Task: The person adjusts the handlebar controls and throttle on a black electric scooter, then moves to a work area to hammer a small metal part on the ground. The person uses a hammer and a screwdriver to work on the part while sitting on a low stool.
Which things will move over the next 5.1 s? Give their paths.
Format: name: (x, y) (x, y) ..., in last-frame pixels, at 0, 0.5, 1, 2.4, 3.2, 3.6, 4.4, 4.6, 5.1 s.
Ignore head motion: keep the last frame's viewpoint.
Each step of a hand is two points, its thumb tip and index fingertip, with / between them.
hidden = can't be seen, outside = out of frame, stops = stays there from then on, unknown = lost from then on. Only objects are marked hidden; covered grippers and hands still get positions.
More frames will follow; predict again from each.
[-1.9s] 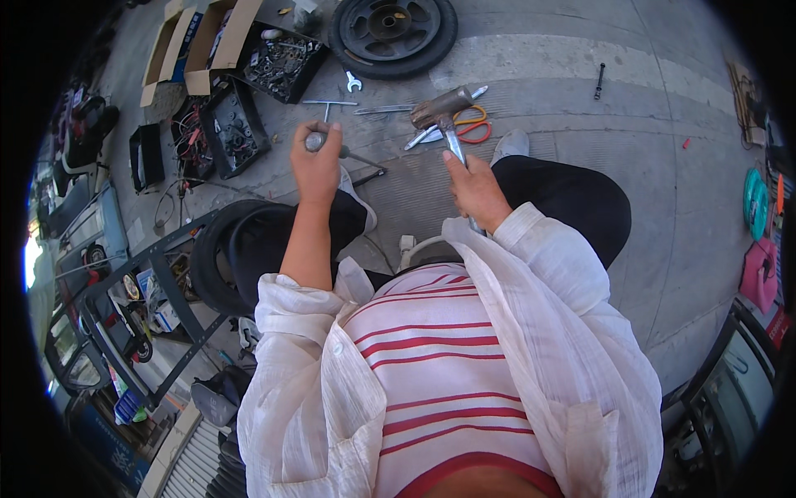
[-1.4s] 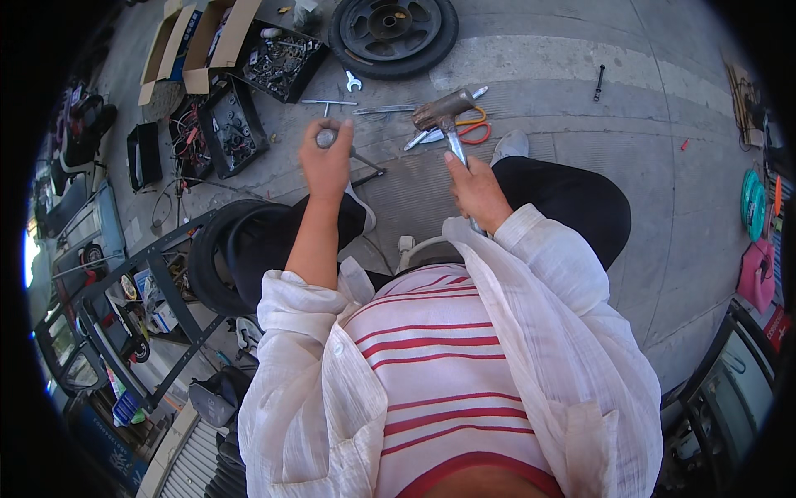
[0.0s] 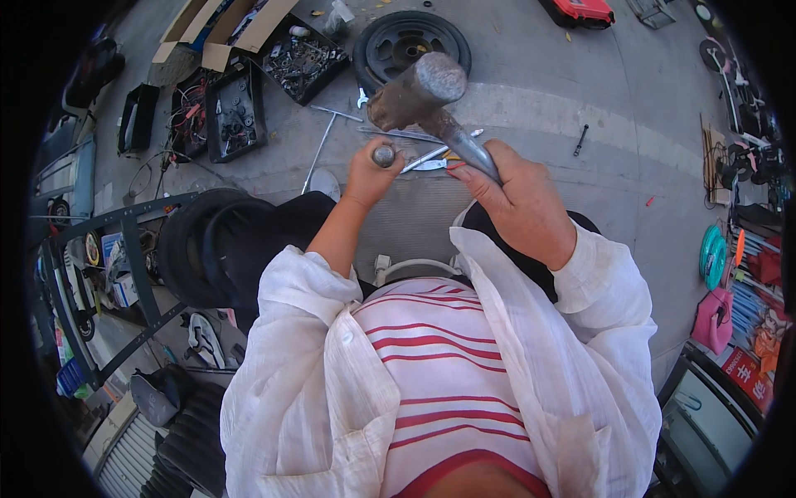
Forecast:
metal-handled hammer: (450, 129) (449, 152) (432, 141) (493, 162) (482, 152) stops
long steel punch rod: (383, 156) (374, 159) (368, 164) hidden hidden hidden hidden hidden hidden
black brake lever: hidden hidden hidden (365, 193) (387, 93) (361, 93) (420, 72) (405, 71) (350, 77)
left hand: (403, 157)/(395, 148) (393, 158)/(383, 151) (389, 163)/(380, 158) (365, 196)/(362, 188) (388, 110)/(382, 102) (364, 107)/(358, 96) (399, 87)/(399, 71) (391, 82)/(393, 85) (337, 51)/(362, 44)
right hand: (462, 176)/(482, 171) (455, 186)/(476, 181) (437, 175)/(465, 164) (488, 149)/(485, 158) (417, 86)/(405, 93) (392, 77)/(380, 82) (439, 70)/(447, 84) (460, 60)/(453, 87) (538, 46)/(527, 50)

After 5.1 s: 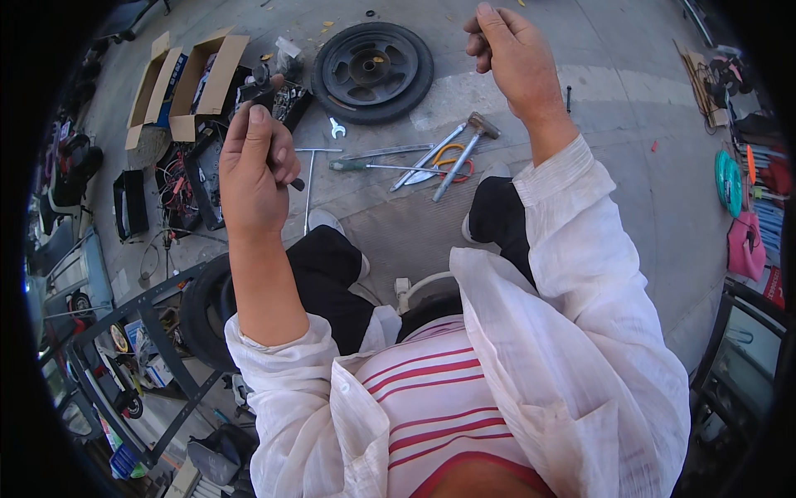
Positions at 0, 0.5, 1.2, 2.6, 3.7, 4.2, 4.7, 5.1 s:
black brake lever: (274, 134) (267, 134) (326, 124) (284, 106) (301, 140) (301, 134) (316, 152) (309, 158)
left hand: (258, 109)/(285, 88) (242, 110)/(276, 90) (325, 127)/(346, 143) (293, 92)/(308, 99) (233, 125)/(276, 102) (244, 122)/(285, 139) (256, 128)/(283, 140) (251, 155)/(273, 135)
right hand: (477, 19)/(469, 28) (396, 70)/(407, 73) (346, 137)/(340, 107) (375, 101)/(374, 96) (325, 169)/(327, 176) (334, 136)/(351, 132) (337, 173)/(350, 181) (333, 186)/(349, 184)

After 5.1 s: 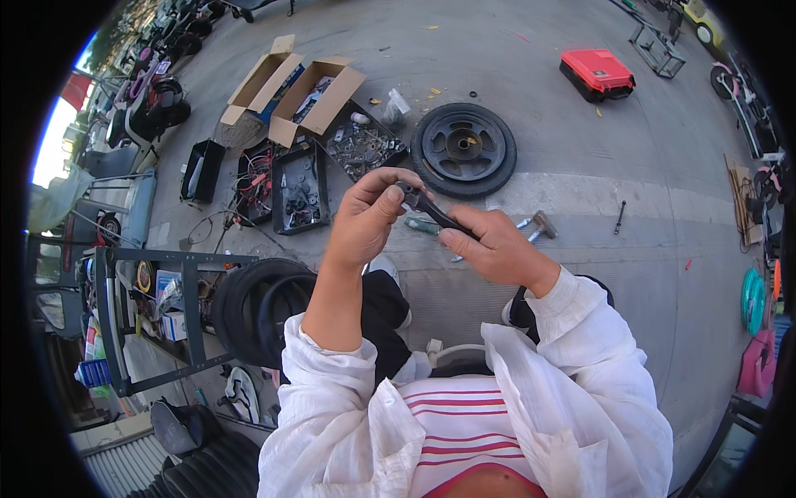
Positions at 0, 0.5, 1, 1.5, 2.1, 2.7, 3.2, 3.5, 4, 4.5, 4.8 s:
black brake lever: (433, 210) (445, 215) (447, 206) (448, 198) (454, 201) (441, 221) (438, 234) (444, 241) (432, 209) (454, 230) (457, 235)
left hand: (394, 190)/(409, 183) (412, 181)/(421, 187) (415, 172)/(428, 178) (436, 186)/(421, 191) (437, 165)/(433, 158) (431, 203)/(423, 214) (425, 223)/(411, 227) (426, 228)/(424, 237) (440, 221)/(444, 220) (456, 241)/(453, 230) (459, 247)/(456, 239)
right hand: (444, 237)/(451, 240) (453, 235)/(467, 259) (455, 227)/(470, 240) (459, 213)/(475, 215) (452, 216)/(460, 213) (456, 246)/(472, 242) (461, 264)/(478, 256) (464, 267)/(481, 259) (465, 246)/(474, 236) (475, 228)/(483, 227) (480, 225)/(486, 231)

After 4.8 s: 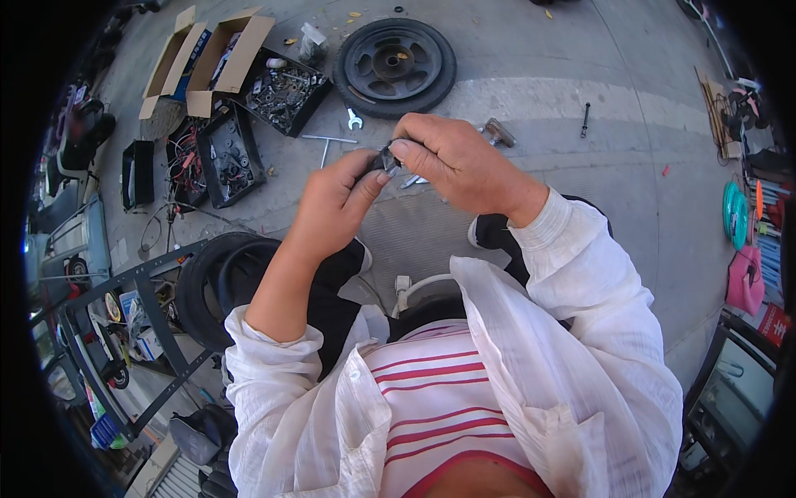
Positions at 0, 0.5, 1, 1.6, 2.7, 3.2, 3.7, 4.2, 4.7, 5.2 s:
black brake lever: (378, 163) (310, 147) (313, 176) (232, 183) (227, 211) (218, 198) (218, 202) (215, 214) (229, 215) (239, 220)
long green-handled screwdriver: (388, 168) (388, 168) (371, 152) (317, 167) (362, 334) (353, 318) (367, 343) (345, 335) (340, 300) (350, 289)
left hand: (385, 177)/(381, 168) (313, 156)/(312, 153) (313, 180)/(314, 188) (219, 169)/(230, 149) (207, 183)/(228, 187) (215, 185)/(236, 188) (211, 197)/(237, 203) (196, 196)/(222, 197) (209, 187)/(230, 191) (222, 187)/(235, 197)
right hand: (400, 146)/(414, 151) (445, 159)/(455, 159) (390, 164)/(391, 159) (414, 135)/(387, 141) (490, 308)/(488, 278) (490, 290)/(495, 258) (475, 322)/(475, 321) (444, 316)/(438, 325) (468, 292)/(473, 271) (481, 277)/(487, 259)

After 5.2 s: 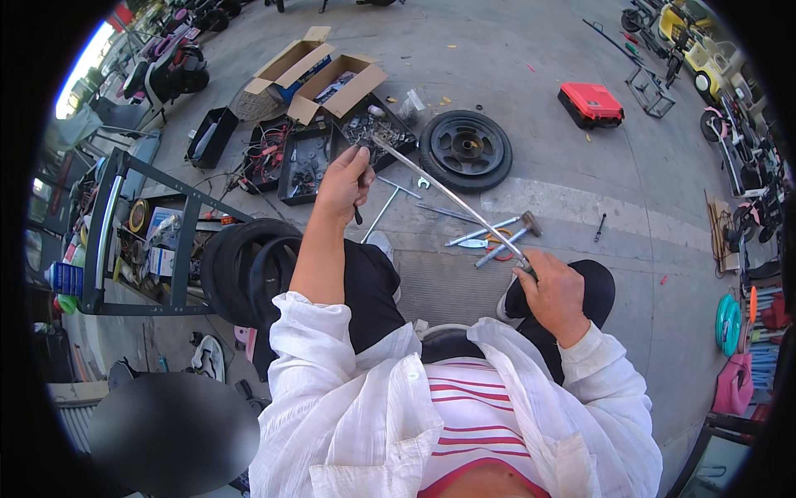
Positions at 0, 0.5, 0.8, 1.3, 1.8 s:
black brake lever: (361, 177) (361, 153) (358, 149) (349, 157) (350, 165)
long green-handled screwdriver: (466, 209) (468, 201) (461, 209) (436, 221) (415, 238)
left hand: (365, 147)/(367, 160) (367, 152)/(369, 166) (365, 149)/(369, 158) (350, 142)/(359, 159) (340, 136)/(366, 139)
right hand: (520, 273)/(528, 257) (526, 257)/(536, 243) (512, 264)/(522, 262) (476, 280)/(487, 301) (440, 289)/(446, 313)

